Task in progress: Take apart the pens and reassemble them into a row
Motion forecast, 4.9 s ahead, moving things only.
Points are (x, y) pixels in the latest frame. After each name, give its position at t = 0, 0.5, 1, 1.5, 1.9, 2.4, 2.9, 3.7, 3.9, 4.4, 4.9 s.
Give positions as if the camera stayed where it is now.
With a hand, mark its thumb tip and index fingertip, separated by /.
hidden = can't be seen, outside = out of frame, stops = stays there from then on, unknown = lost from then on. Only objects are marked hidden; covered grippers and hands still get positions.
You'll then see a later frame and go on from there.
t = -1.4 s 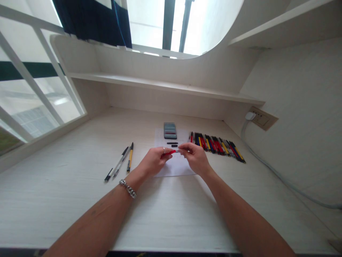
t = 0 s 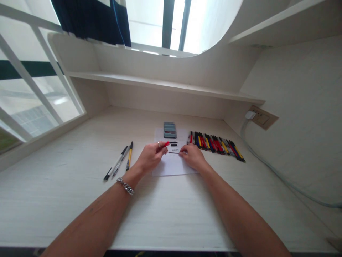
red pen barrel: (166, 144) (164, 145) (165, 150) (168, 153) (165, 151) (163, 150) (160, 149) (164, 152) (164, 152) (167, 154) (162, 150)
thin ink refill: (174, 153) (181, 143) (177, 149) (174, 152) (175, 148) (170, 147) (167, 146) (173, 149) (173, 149) (173, 152) (170, 147)
left hand: (167, 149)/(169, 151) (164, 149)/(168, 145) (165, 152)/(171, 148) (167, 156)/(174, 152) (166, 156)/(174, 149) (169, 149)/(170, 149) (166, 149)/(167, 151) (169, 152)/(171, 153) (169, 152)/(171, 153) (171, 157)/(173, 152) (166, 152)/(169, 149)
right hand: (180, 153)/(180, 153) (187, 146)/(184, 145) (184, 148)/(180, 149) (179, 153)/(174, 154) (187, 141)/(182, 142) (176, 151)/(174, 150) (166, 160)/(165, 161) (184, 147)/(180, 147) (185, 147)/(181, 147) (179, 152)/(175, 151) (184, 149)/(181, 146)

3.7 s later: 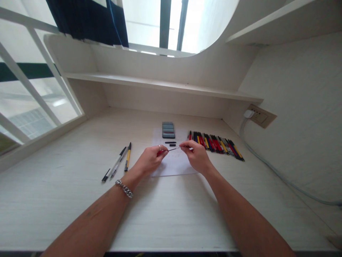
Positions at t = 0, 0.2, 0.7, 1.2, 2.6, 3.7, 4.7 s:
thin ink refill: (172, 149) (172, 149) (172, 153) (168, 147) (167, 144) (169, 141) (169, 144)
black pen grip sleeve: (173, 145) (173, 145) (173, 145) (173, 145) (168, 151) (171, 152) (172, 155)
black pen tip section: (170, 142) (170, 142) (170, 142) (170, 142) (170, 142) (178, 152) (178, 155)
right hand: (182, 147)/(179, 147) (183, 147)/(179, 147) (178, 153)/(174, 152) (183, 149)/(180, 146) (174, 145)/(172, 146) (183, 153)/(179, 152) (180, 156)/(176, 156)

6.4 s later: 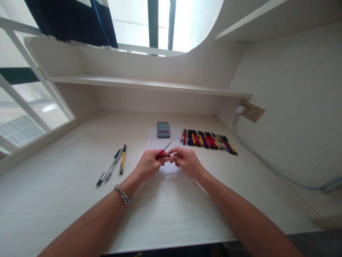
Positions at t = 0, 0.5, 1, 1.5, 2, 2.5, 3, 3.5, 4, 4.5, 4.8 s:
red pen barrel: (161, 153) (160, 150) (160, 151) (160, 152) (162, 155) (165, 157) (166, 159) (165, 157) stops
thin ink refill: (168, 145) (168, 143) (169, 148) (169, 149) (168, 153) hidden hidden hidden hidden hidden hidden
black pen grip sleeve: (172, 152) (175, 149) (179, 145) (179, 146) (174, 151) (170, 155) (172, 157) (170, 155) stops
black pen tip section: (175, 152) (179, 149) (184, 144) (183, 145) (178, 150) (176, 154) (176, 153) (176, 153) (176, 153) hidden hidden
left hand: (169, 159)/(171, 160) (167, 152)/(166, 152) (164, 153)/(166, 150) (164, 154)/(167, 153) (166, 157)/(168, 155) (168, 159)/(169, 162) (169, 161)/(171, 157) (167, 158)/(169, 158) (167, 159)/(166, 159) stops
right hand: (173, 158)/(168, 155) (178, 150)/(176, 149) (184, 145)/(182, 143) (183, 147)/(181, 144) (180, 151)/(176, 149) (175, 156)/(172, 153) (174, 151)/(176, 163) (175, 157)/(175, 157) (176, 156)/(175, 154) (175, 154)/(175, 162) (174, 156)/(174, 159)

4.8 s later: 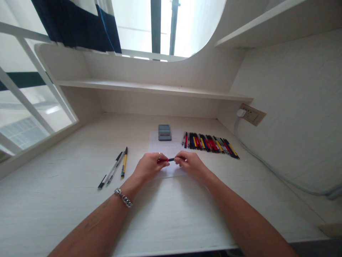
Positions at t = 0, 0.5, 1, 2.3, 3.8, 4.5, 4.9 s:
red pen barrel: (165, 160) (164, 160) (170, 154) (213, 143) (193, 149) (197, 149) (187, 152)
black pen grip sleeve: (171, 159) (170, 160) (178, 153) (204, 155) (184, 153) (182, 151) (174, 156)
black pen tip section: hidden hidden hidden (201, 160) (181, 155) (178, 152) (170, 158)
left hand: (169, 164)/(169, 162) (168, 163)/(168, 161) (167, 157)/(168, 154) (164, 156)/(164, 152) (164, 168)/(167, 162) (169, 165)/(169, 157) (170, 160)/(171, 161)
right hand: (175, 160)/(175, 163) (175, 160)/(176, 167) (182, 152)/(182, 159) (219, 132)/(211, 140) (185, 153)/(183, 155) (183, 150)/(182, 151) (180, 151)/(178, 154)

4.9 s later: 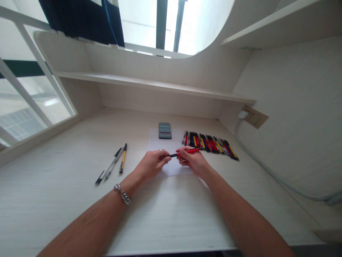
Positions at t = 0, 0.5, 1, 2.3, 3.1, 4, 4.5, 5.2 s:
red pen barrel: (188, 151) (177, 153) (175, 156) (234, 152) stops
black pen grip sleeve: (174, 155) (169, 155) (167, 152) hidden hidden hidden hidden hidden
black pen tip section: (169, 156) (164, 155) (161, 151) hidden hidden hidden hidden hidden
yellow and black pen: (123, 158) (123, 158) (123, 158) (123, 158) (123, 158) (126, 159) (144, 146) (169, 157)
left hand: (170, 158)/(170, 160) (166, 157)/(167, 157) (164, 154)/(164, 151) (165, 163)/(166, 160) (151, 153)/(153, 152) (128, 158)/(122, 160) (143, 148)/(140, 153) (163, 155)/(163, 155)
right hand: (181, 150)/(178, 153) (187, 142)/(183, 151) (183, 160)/(180, 159) (238, 155)/(237, 155) (181, 161)/(181, 163) (182, 164)/(180, 165) stops

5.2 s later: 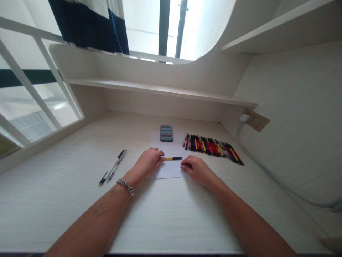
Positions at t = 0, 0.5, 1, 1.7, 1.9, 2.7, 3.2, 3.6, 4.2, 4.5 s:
left hand: (164, 157)/(164, 157) (154, 152)/(157, 152) (160, 155)/(160, 158) (167, 159)/(168, 158) (169, 160)/(169, 159) (168, 160)/(169, 162) (168, 161)/(169, 162) (168, 161)/(170, 161) (168, 162)/(173, 157) (167, 161)/(173, 158)
right hand: (183, 166)/(181, 167) (182, 159)/(181, 158) (179, 159)/(177, 159) (175, 155)/(176, 165) (175, 156)/(176, 164) (176, 156)/(176, 159) (176, 158)/(176, 160) (177, 155)/(177, 163) (174, 160)/(173, 157) (176, 160)/(174, 158)

